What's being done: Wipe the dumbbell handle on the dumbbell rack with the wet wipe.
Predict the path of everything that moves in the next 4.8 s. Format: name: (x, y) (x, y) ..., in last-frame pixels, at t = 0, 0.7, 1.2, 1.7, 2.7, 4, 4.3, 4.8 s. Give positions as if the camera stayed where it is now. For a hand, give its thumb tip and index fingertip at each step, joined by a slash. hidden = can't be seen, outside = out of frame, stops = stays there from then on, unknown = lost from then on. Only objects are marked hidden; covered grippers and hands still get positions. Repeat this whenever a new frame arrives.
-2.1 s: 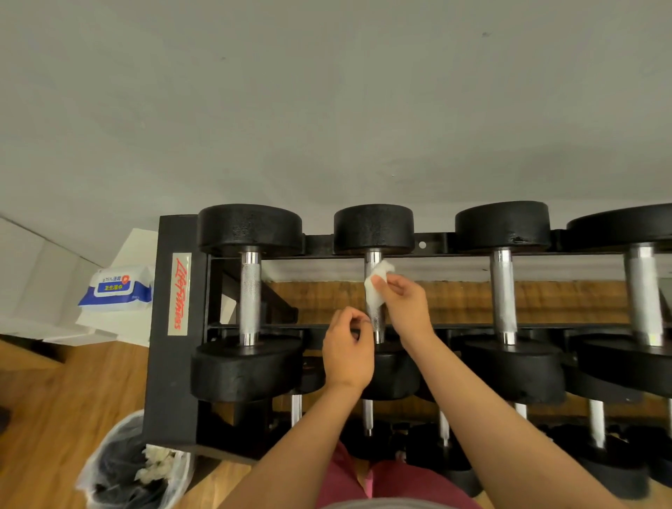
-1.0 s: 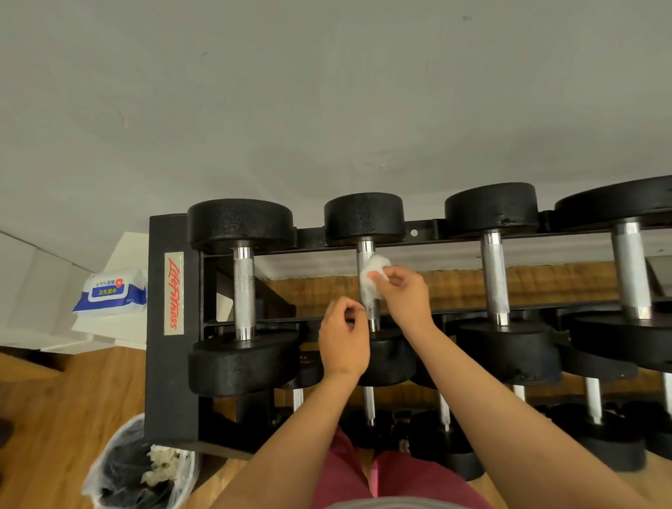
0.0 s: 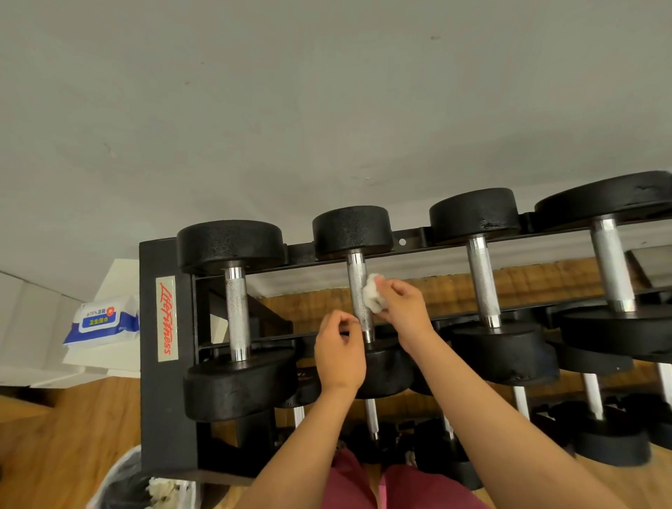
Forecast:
white wet wipe: (373, 294) (366, 288) (373, 302) (373, 311) (380, 325) (375, 297) (375, 288) (373, 266)
left hand: (354, 319)/(360, 324) (353, 318)/(359, 324) (354, 320)/(360, 326) (354, 320)/(361, 328) (353, 324)/(359, 332) (354, 328)/(357, 338) stops
right hand: (376, 279)/(371, 291) (361, 284)/(359, 297) (367, 294)/(369, 307) (361, 306)/(369, 316) (367, 334)/(372, 326) (361, 297)/(368, 289) (360, 287)/(369, 279) (361, 258)/(370, 257)

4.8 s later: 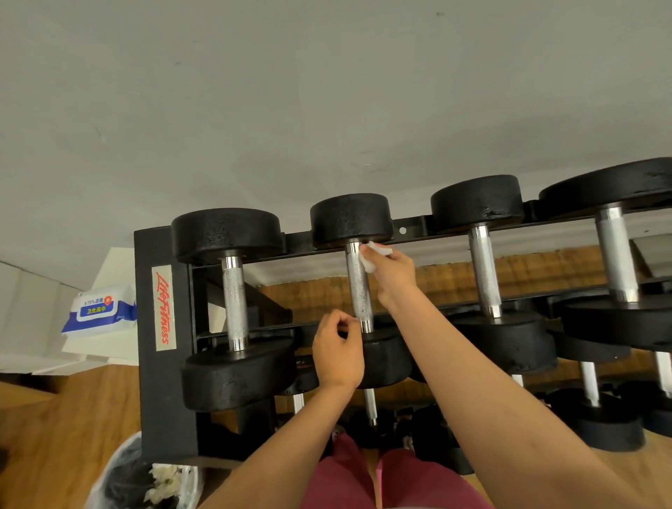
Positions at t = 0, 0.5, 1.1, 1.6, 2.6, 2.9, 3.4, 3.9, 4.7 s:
white wet wipe: (373, 255) (373, 285) (359, 312) (311, 268) (357, 256) (349, 253) (341, 255) (355, 254) (351, 266)
left hand: (353, 318)/(357, 328) (353, 317)/(356, 331) (360, 310)/(360, 302) (314, 265)/(310, 264) (360, 246)/(360, 247) (355, 246)/(356, 249) (351, 247)/(356, 250) (357, 245)/(359, 250) (360, 261)/(361, 258)
right hand: (361, 247)/(369, 246) (360, 279)/(370, 272) (368, 305)/(365, 284) (378, 313)/(369, 318) (381, 318)/(374, 327) stops

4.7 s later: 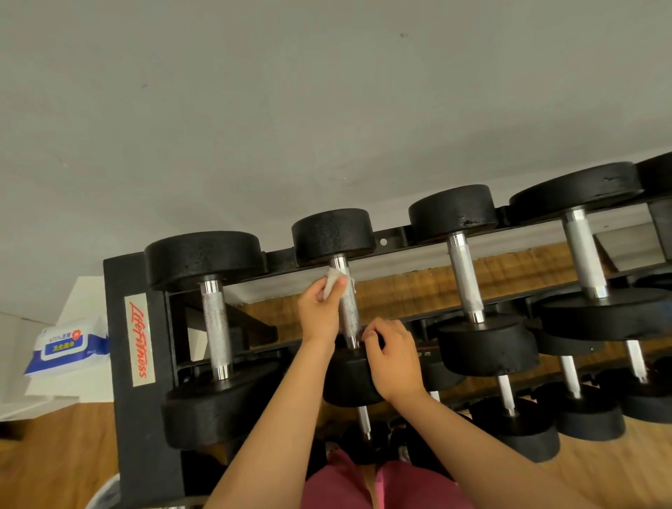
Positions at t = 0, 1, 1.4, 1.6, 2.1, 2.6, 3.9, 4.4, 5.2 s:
white wet wipe: (335, 282) (334, 290) (339, 299) (337, 301) (335, 312) (346, 323) (341, 333) (342, 326) (331, 269)
left hand: (343, 276)/(344, 274) (343, 287)/(341, 287) (348, 298)/(344, 296) (348, 299)/(343, 296) (346, 312)/(342, 313) (361, 326)/(355, 324) (359, 342)/(348, 342) (361, 326)/(351, 335) (338, 256)/(342, 273)
right hand: (369, 331)/(363, 344) (369, 331)/(362, 345) (370, 331)/(363, 345) (370, 331)/(362, 345) (371, 331)/(363, 346) (369, 331)/(363, 345) (390, 328)/(375, 337) stops

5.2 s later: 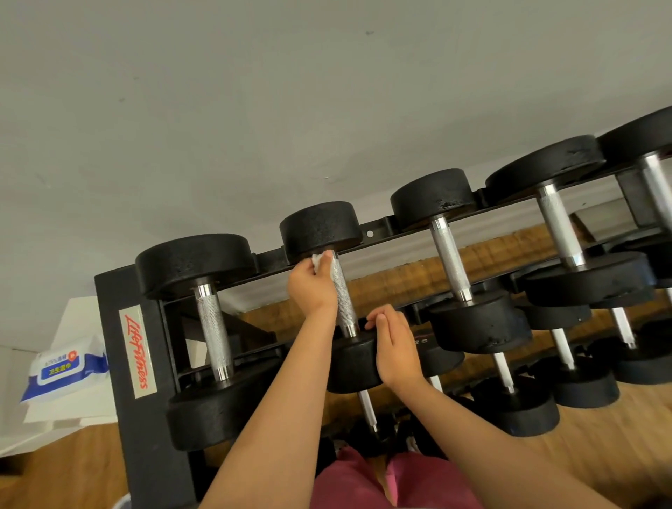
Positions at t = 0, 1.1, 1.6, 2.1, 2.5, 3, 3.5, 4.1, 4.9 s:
white wet wipe: (321, 262) (342, 323) (419, 329) (520, 326) (445, 327) (490, 314) (529, 282) (444, 176) (470, 174)
left hand: (327, 249)/(332, 266) (361, 319)/(343, 335) (415, 312)/(426, 318) (467, 318)/(467, 297) (447, 307)/(470, 301) (461, 316)/(463, 300) (462, 281)/(459, 281) (459, 271)/(455, 272) (454, 276)/(457, 274)
right hand: (380, 314)/(366, 322) (380, 320)/(374, 321) (416, 344)/(416, 312) (520, 342)/(522, 316) (468, 373)/(450, 358) (490, 360)/(493, 310) (533, 306)/(535, 270) (456, 222)/(434, 182) (476, 203)/(460, 171)

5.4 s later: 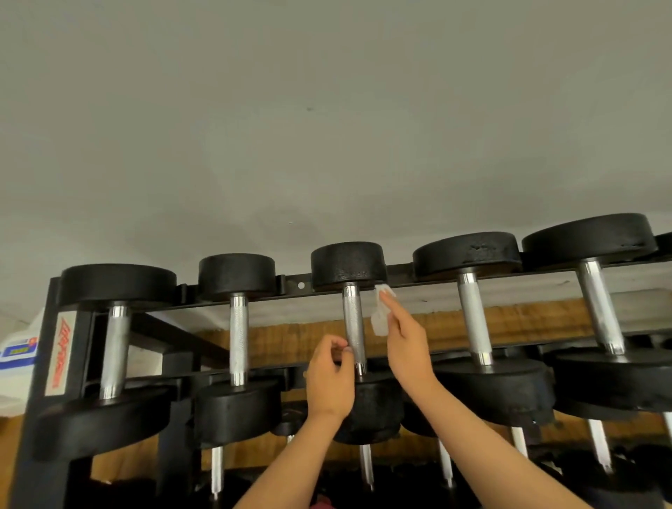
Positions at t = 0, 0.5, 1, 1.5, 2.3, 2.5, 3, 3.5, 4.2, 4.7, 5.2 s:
white wet wipe: (382, 310) (366, 307) (365, 304) (359, 304) (366, 302) (362, 303) (367, 308) (355, 316) (349, 314) (356, 314) (356, 326)
right hand: (386, 317)/(380, 289) (362, 307)/(363, 288) (356, 289)/(353, 295) (350, 291)/(354, 291) (353, 289)/(358, 290) (349, 290)/(358, 289) (355, 295)/(361, 297) (359, 298)/(356, 299) (358, 303)/(356, 298) (356, 305)/(355, 311) (356, 314)/(359, 322)

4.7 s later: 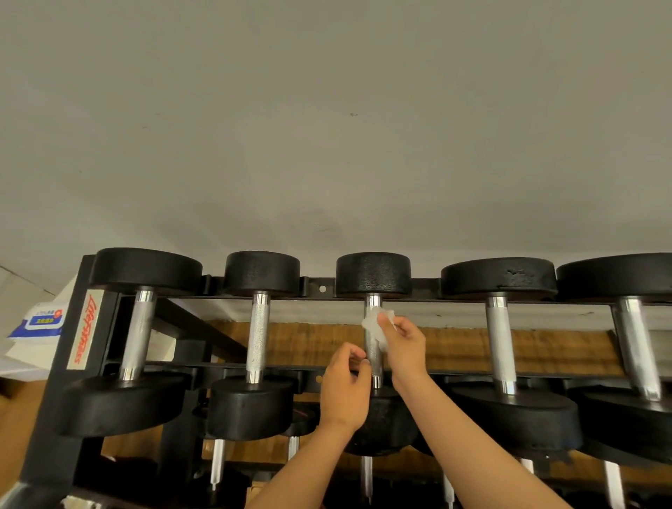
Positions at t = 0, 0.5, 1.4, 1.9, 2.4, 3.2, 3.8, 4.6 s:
white wet wipe: (378, 325) (377, 337) (387, 339) (383, 339) (382, 340) (384, 340) (380, 336) (385, 343)
right hand: (379, 316)/(378, 322) (378, 325)/(380, 334) (395, 321)/(381, 328) (376, 328)/(379, 318) (381, 345)/(382, 320) (385, 330)/(385, 320) (377, 329)/(374, 326) (380, 337)/(382, 335)

